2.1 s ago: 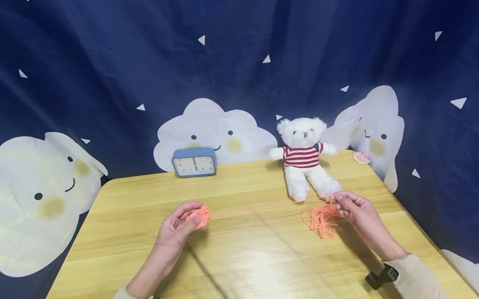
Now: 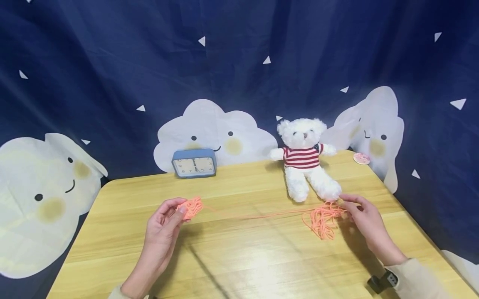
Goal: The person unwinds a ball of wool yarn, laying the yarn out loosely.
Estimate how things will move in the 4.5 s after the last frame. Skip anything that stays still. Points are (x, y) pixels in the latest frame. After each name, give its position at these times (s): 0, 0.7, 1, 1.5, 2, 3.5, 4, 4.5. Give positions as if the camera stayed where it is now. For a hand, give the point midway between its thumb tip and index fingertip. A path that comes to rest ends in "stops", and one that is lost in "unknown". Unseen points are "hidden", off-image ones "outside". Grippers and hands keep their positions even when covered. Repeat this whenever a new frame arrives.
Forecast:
ball of orange wool yarn: (190, 208) (199, 208) (200, 210) (198, 211) (188, 210) (179, 210) (174, 216) (172, 213)
left hand: (184, 205) (192, 205) (194, 205) (193, 208) (184, 207) (177, 206) (169, 205) (168, 204)
right hand: (340, 202) (253, 215) (238, 221) (256, 218) (294, 203) (336, 195) (340, 196) (341, 198)

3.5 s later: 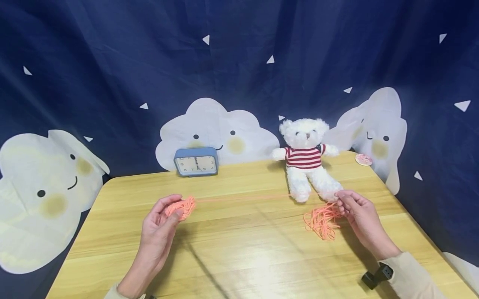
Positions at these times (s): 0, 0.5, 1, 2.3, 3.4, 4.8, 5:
ball of orange wool yarn: (181, 208) (177, 214) (174, 211) (189, 205) (191, 205) (174, 214) (172, 212)
left hand: (179, 204) (171, 204) (171, 202) (187, 204) (189, 205) (172, 209) (169, 209)
right hand: (338, 196) (342, 197) (343, 198) (298, 198) (241, 222) (319, 182) (328, 184)

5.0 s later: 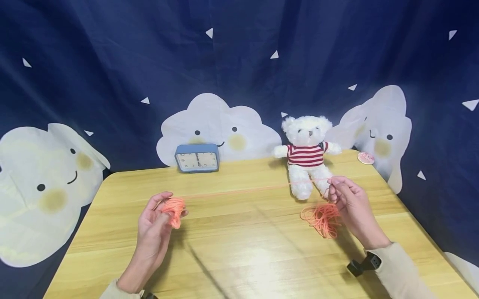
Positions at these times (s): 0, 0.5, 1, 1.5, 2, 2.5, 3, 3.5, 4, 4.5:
ball of orange wool yarn: (174, 209) (167, 207) (171, 204) (181, 203) (183, 202) (185, 201) (174, 207) (176, 206) (175, 205) (171, 202)
left hand: (171, 205) (161, 202) (167, 202) (180, 201) (182, 201) (184, 200) (178, 202) (176, 202) (176, 201) (168, 198)
right hand: (331, 182) (349, 187) (342, 199) (339, 208) (318, 200) (254, 214) (268, 215) (302, 198) (334, 189) (357, 192)

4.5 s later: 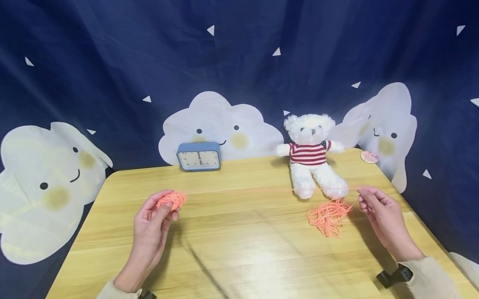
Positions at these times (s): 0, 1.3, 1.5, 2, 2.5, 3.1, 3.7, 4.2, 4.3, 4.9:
left hand: (169, 197) (165, 194) (168, 194) (169, 195) (169, 196) (167, 198) (157, 196) (162, 195) (163, 194) (170, 195)
right hand: (360, 192) (288, 206) (260, 214) (256, 222) (305, 203) (339, 192) (349, 206) (348, 200) (346, 198) (269, 210)

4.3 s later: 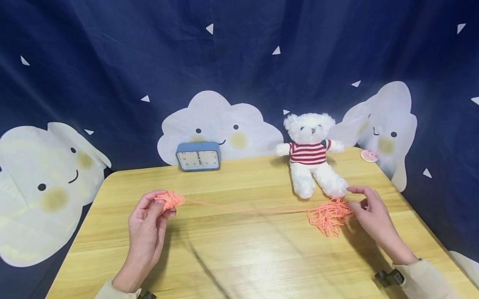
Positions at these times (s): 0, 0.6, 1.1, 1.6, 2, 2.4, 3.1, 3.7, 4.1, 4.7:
left hand: (163, 195) (170, 196) (172, 197) (169, 195) (167, 196) stops
right hand: (346, 197) (269, 210) (248, 229) (275, 226) (308, 209) (334, 202) (344, 207) (334, 199) (274, 208) (260, 224)

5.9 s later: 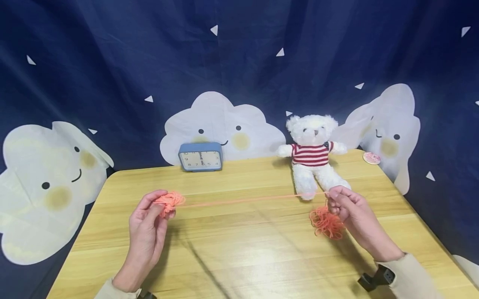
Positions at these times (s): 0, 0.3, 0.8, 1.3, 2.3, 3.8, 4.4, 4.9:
right hand: (331, 196) (346, 192) (356, 194) (348, 210) (280, 206) (323, 200) (347, 198) (350, 207)

